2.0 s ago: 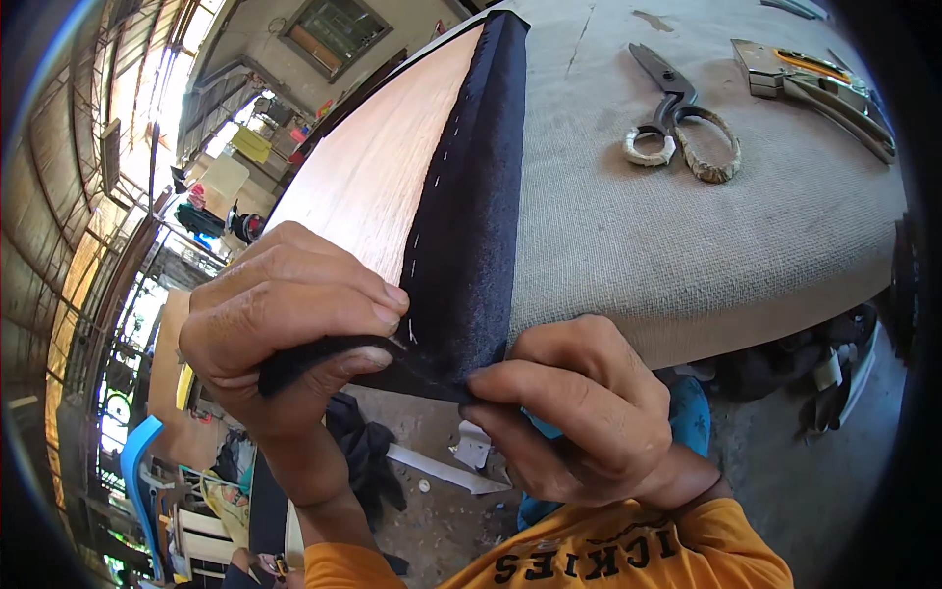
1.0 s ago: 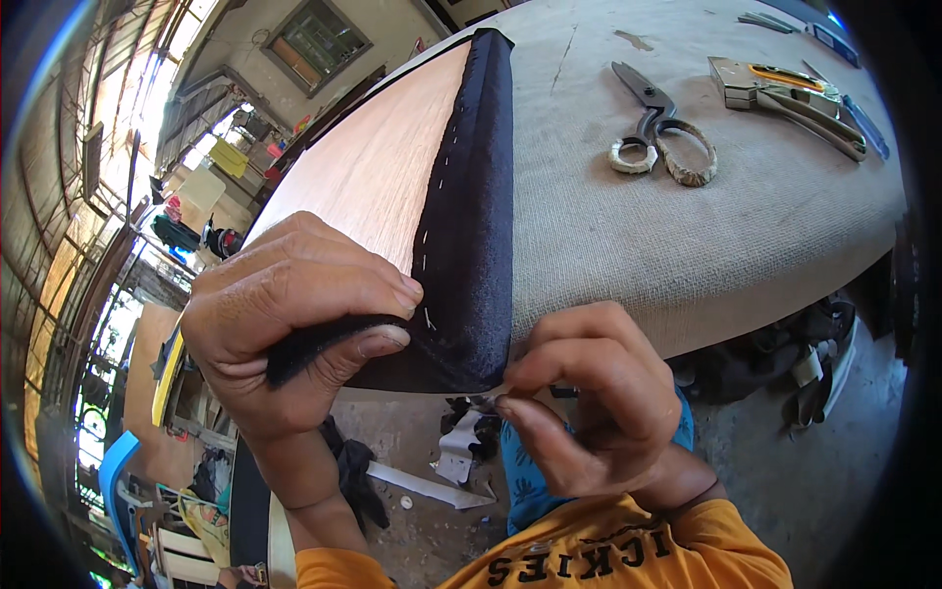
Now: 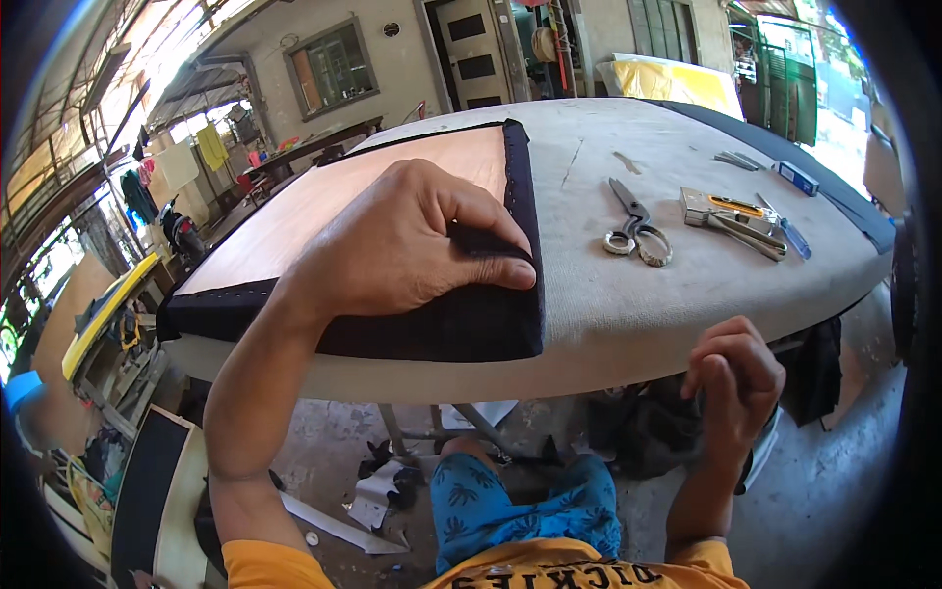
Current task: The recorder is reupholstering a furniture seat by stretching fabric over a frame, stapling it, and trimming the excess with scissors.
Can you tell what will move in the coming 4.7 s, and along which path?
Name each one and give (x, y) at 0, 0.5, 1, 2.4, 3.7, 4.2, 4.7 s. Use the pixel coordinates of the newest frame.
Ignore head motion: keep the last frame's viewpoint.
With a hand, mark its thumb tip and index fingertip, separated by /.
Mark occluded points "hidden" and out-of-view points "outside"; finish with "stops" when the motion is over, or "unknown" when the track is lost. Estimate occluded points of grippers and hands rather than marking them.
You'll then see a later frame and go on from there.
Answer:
square plywood seat panel with black fabric: (353, 214) (446, 204) (416, 173) (417, 190) (399, 170) (419, 165) (412, 174)
metal and yellow staple gun: (732, 219) (732, 219) (760, 195) (513, 423) outside outside (383, 544)
left hand: (513, 278)/(514, 266) (515, 291)/(516, 279) (515, 326)/(525, 303) (514, 318)/(524, 298) (467, 332)/(467, 308) (472, 323)/(469, 303) (450, 332)/(453, 311)
right hand: (697, 359)/(691, 359) (764, 226)/(764, 206) (787, 234)/(771, 221) (479, 362)/(531, 403) outside outside (306, 534)/(347, 539)

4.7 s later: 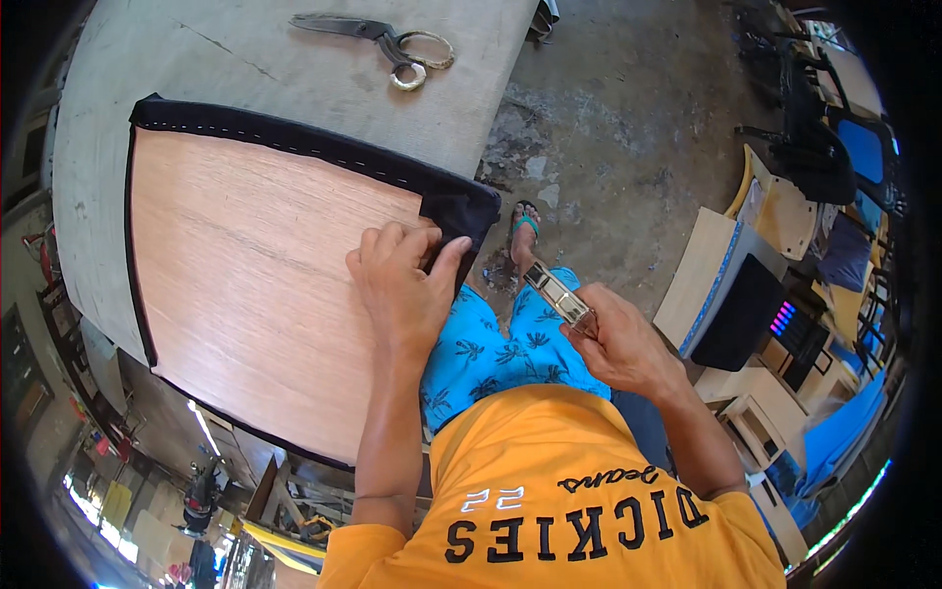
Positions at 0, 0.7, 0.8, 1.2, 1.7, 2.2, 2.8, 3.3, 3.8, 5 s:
metal and yellow staple gun: (561, 299) (443, 274) (433, 270) (391, 269) (398, 272) (426, 252) (353, 233) (427, 236) (349, 216) (401, 305)
left hand: (456, 247)/(440, 242) (442, 236)/(434, 233) (440, 237)/(434, 233) (439, 238)/(433, 234) (440, 236)/(432, 231) (444, 221)/(433, 225) (439, 223)/(432, 223) (446, 215)/(436, 215) (441, 209)/(434, 213) (439, 255)/(430, 251)
right hand: (574, 331)/(576, 315) (525, 312)/(542, 292) (521, 311)/(540, 292) (512, 303)/(535, 287) (530, 305)/(538, 286) (550, 305)/(558, 280) (528, 284)/(538, 262) (567, 300)/(575, 276) (537, 275)/(554, 257) (539, 323)/(552, 305)

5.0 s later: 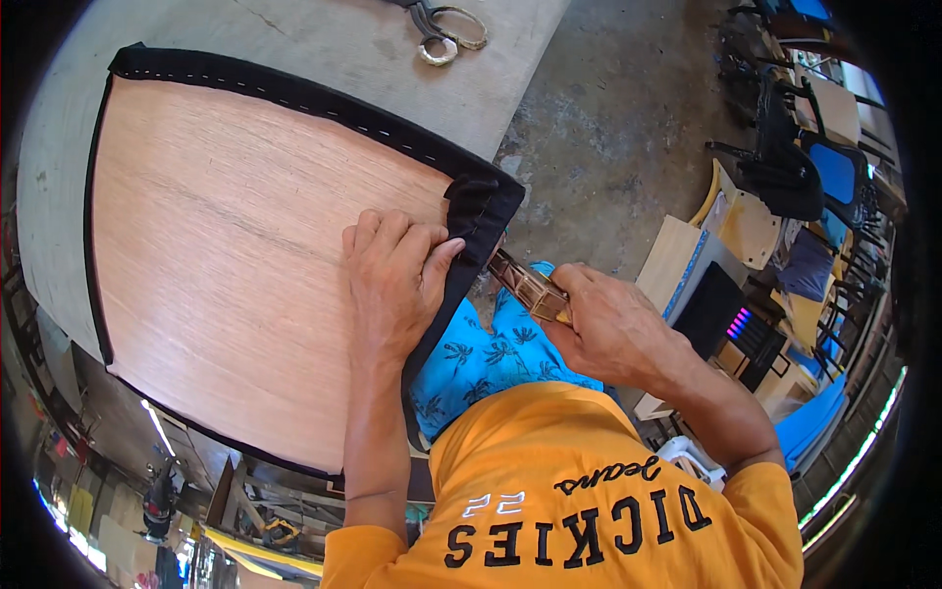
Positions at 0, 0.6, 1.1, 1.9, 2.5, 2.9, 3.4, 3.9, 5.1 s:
square plywood seat panel with black fabric: (247, 239) (237, 237) (220, 277) (222, 311) hidden outside (190, 587) outside outside
metal and yellow staple gun: (531, 289) (508, 279) (601, 125) outside stops
left hand: (454, 244)/(445, 238) (450, 242)/(442, 239) (463, 262)/(448, 243) (421, 392)/(373, 421) (256, 558)/outside outside (304, 586)/outside unknown
right hand: (555, 319)/(566, 301) (526, 304)/(541, 285) (609, 172)/(627, 164) (486, 113)/(462, 172) unknown

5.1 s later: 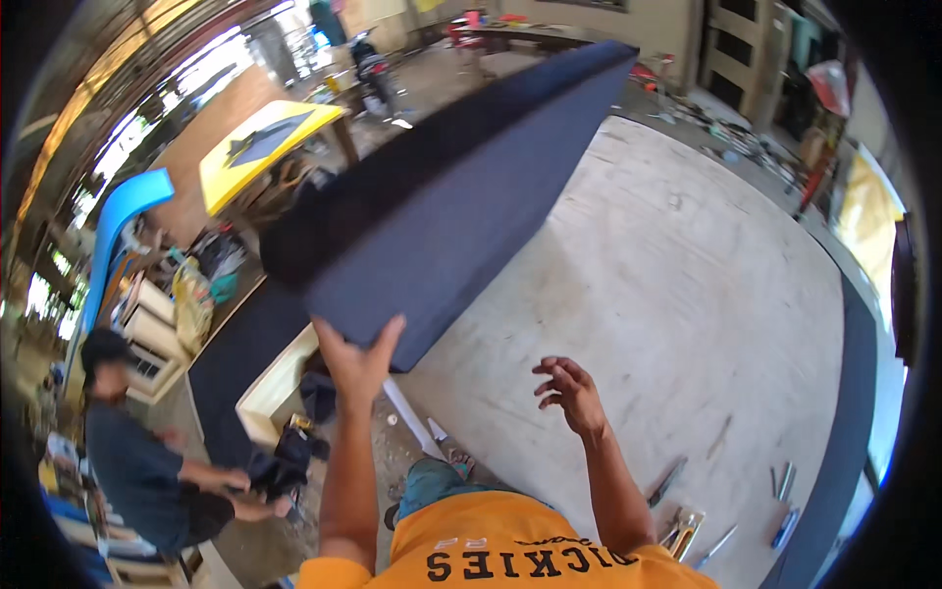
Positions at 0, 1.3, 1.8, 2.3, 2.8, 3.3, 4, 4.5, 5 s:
square plywood seat panel with black fabric: (449, 206) (543, 370) (534, 368) (530, 354) (538, 362) (550, 381) (578, 374) stops
left hand: (394, 321)/(337, 290) (415, 400)/(418, 373) (411, 375)/(425, 378) (384, 297)/(417, 301) (378, 307)/(405, 312) (411, 397)/(426, 396) (408, 428)/(405, 415) (417, 415)/(424, 399) (404, 375)/(405, 376)
right hand: (556, 365)/(543, 365) (555, 477)/(550, 470) (550, 485)/(541, 474) (612, 485)/(604, 459) (603, 478)/(579, 452) (584, 497)/(581, 490) (680, 514)/(681, 510) (633, 529)/(639, 526) (631, 532)/(637, 533)

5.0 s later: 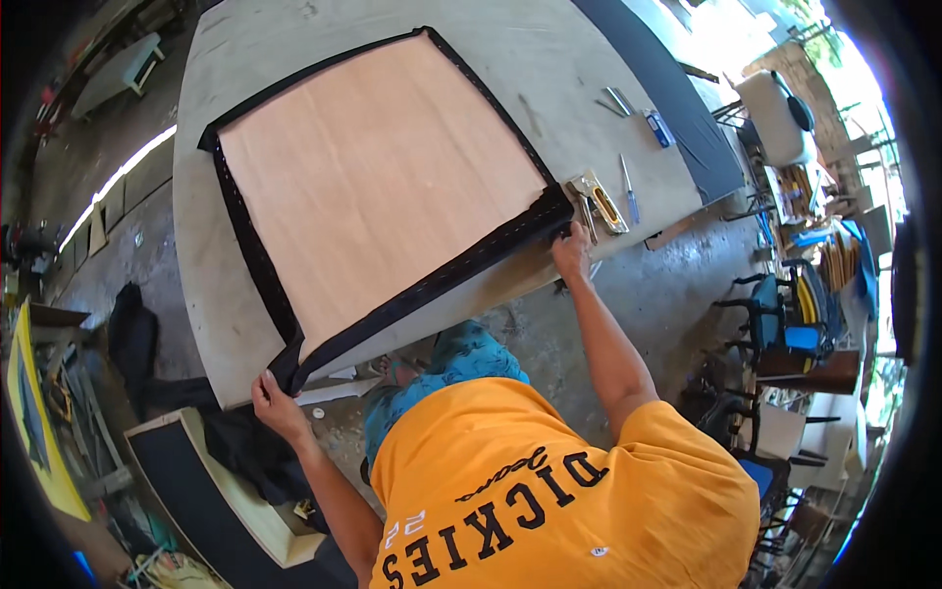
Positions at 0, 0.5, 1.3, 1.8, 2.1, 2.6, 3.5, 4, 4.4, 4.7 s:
large scissors with wrapped handles: hidden hidden hidden hidden (555, 262) (590, 308) (432, 199) (412, 183) stops
left hand: (267, 374)/(269, 373) (266, 374)/(269, 372) (268, 368)/(265, 363) (291, 370)/(283, 360) (323, 370)/(311, 358) (329, 365)/(306, 347) (302, 375)/(294, 363) (294, 375)/(287, 361) (303, 383)/(301, 366) (302, 383)/(302, 366)
right hand: (560, 236)/(564, 232) (559, 244)/(559, 234) (553, 227)/(552, 223) (549, 214)/(547, 214) (567, 253)/(563, 253) (595, 334)/(593, 336) (475, 220)/(478, 229) (449, 201)/(451, 203) stops

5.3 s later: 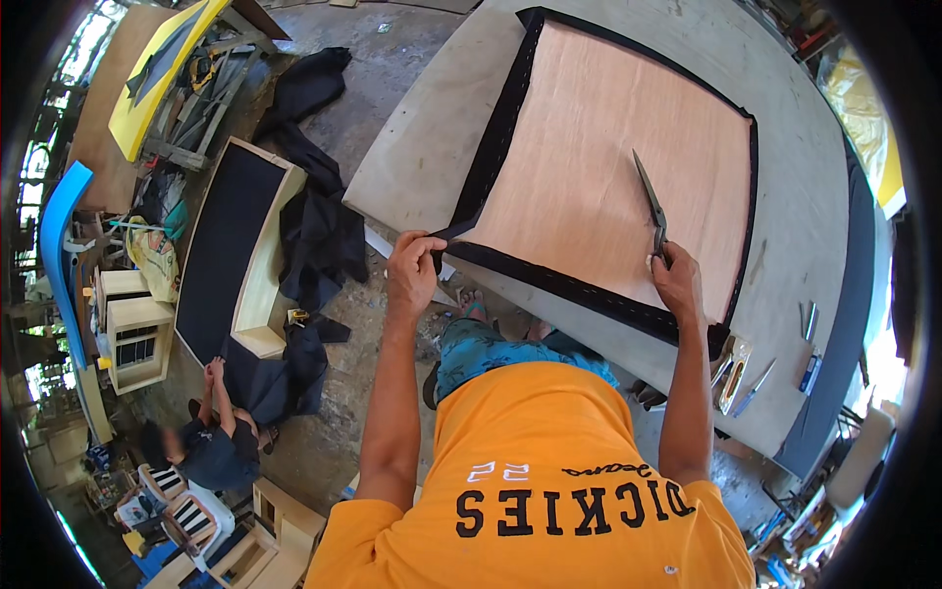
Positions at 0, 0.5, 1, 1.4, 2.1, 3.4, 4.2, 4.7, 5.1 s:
large scissors with wrapped handles: (656, 216) (655, 214) (643, 199) (644, 183) (644, 183) (644, 183) (644, 183) (644, 183) (650, 193)
blue-handled screwdriver: (754, 389) (754, 389) (754, 389) (754, 389) (758, 390) (533, 219) (536, 214) (618, 169) (614, 174)
left hand: (428, 254)/(439, 241) (451, 240)/(444, 223) (444, 244)/(445, 234) (441, 240)/(440, 233) (458, 254)/(461, 243) (482, 240)/(455, 222) (485, 241)/(454, 222) (476, 272)/(454, 235) (440, 260)/(439, 237)
right hand: (659, 259)/(659, 259) (659, 260)/(657, 259) (630, 238)/(632, 241) (678, 312)/(680, 305) (746, 386)/(748, 382) (563, 223)/(542, 215) (567, 212)/(537, 205) (612, 197)/(616, 181) (655, 222)/(659, 202)

